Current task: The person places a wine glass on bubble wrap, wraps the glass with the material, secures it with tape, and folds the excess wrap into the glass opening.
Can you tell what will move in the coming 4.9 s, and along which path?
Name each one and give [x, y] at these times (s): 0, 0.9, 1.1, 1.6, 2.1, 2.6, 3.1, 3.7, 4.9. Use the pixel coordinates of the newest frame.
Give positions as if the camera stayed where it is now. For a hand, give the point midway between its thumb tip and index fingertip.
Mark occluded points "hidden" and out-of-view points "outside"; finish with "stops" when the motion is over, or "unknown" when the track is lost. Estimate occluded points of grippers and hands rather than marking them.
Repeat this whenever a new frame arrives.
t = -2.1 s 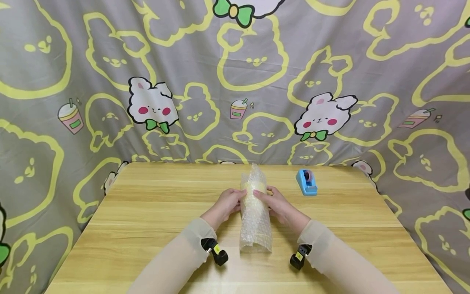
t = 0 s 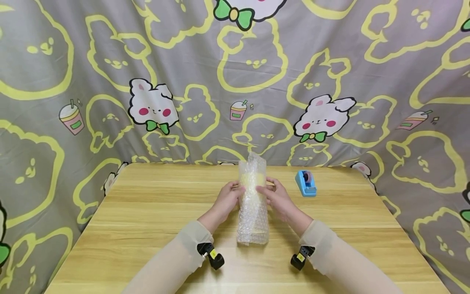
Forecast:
bubble-wrapped wine glass: [253, 202] [252, 196] [252, 195] [252, 193] [251, 191] [251, 190] [250, 191] stops
left hand: [244, 185] [244, 179] [244, 178] [245, 178] [245, 178] [245, 177] [246, 174] stops
right hand: [262, 183] [263, 177] [263, 178] [263, 179] [262, 180] [261, 181] [263, 179] [259, 170] [258, 171]

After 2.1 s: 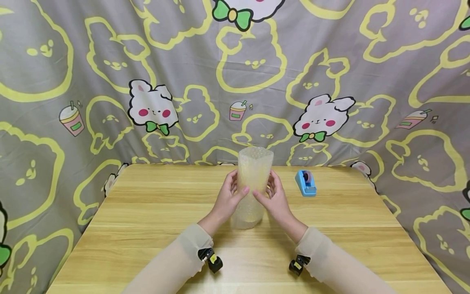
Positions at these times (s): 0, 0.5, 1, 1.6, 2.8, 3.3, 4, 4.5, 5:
bubble-wrapped wine glass: [251, 191] [251, 190] [250, 191] [251, 191] [250, 194] [249, 196] [248, 198] stops
right hand: [262, 180] [261, 181] [263, 179] [259, 170] [258, 171] [257, 171] [254, 175] [255, 175] [253, 179]

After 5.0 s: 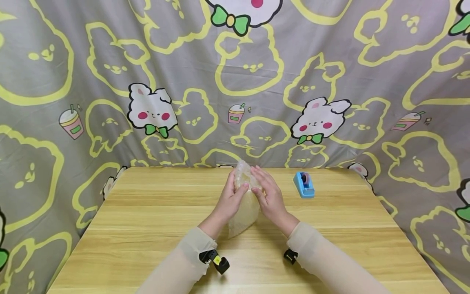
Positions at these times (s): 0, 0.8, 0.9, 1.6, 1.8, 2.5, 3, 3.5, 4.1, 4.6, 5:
left hand: [245, 174] [246, 176] [245, 177] [244, 179] [246, 180] [248, 187] [248, 190] [247, 193] [244, 190] stops
right hand: [252, 180] [252, 182] [252, 182] [252, 180] [253, 181] [253, 182] [253, 184] [251, 188] stops

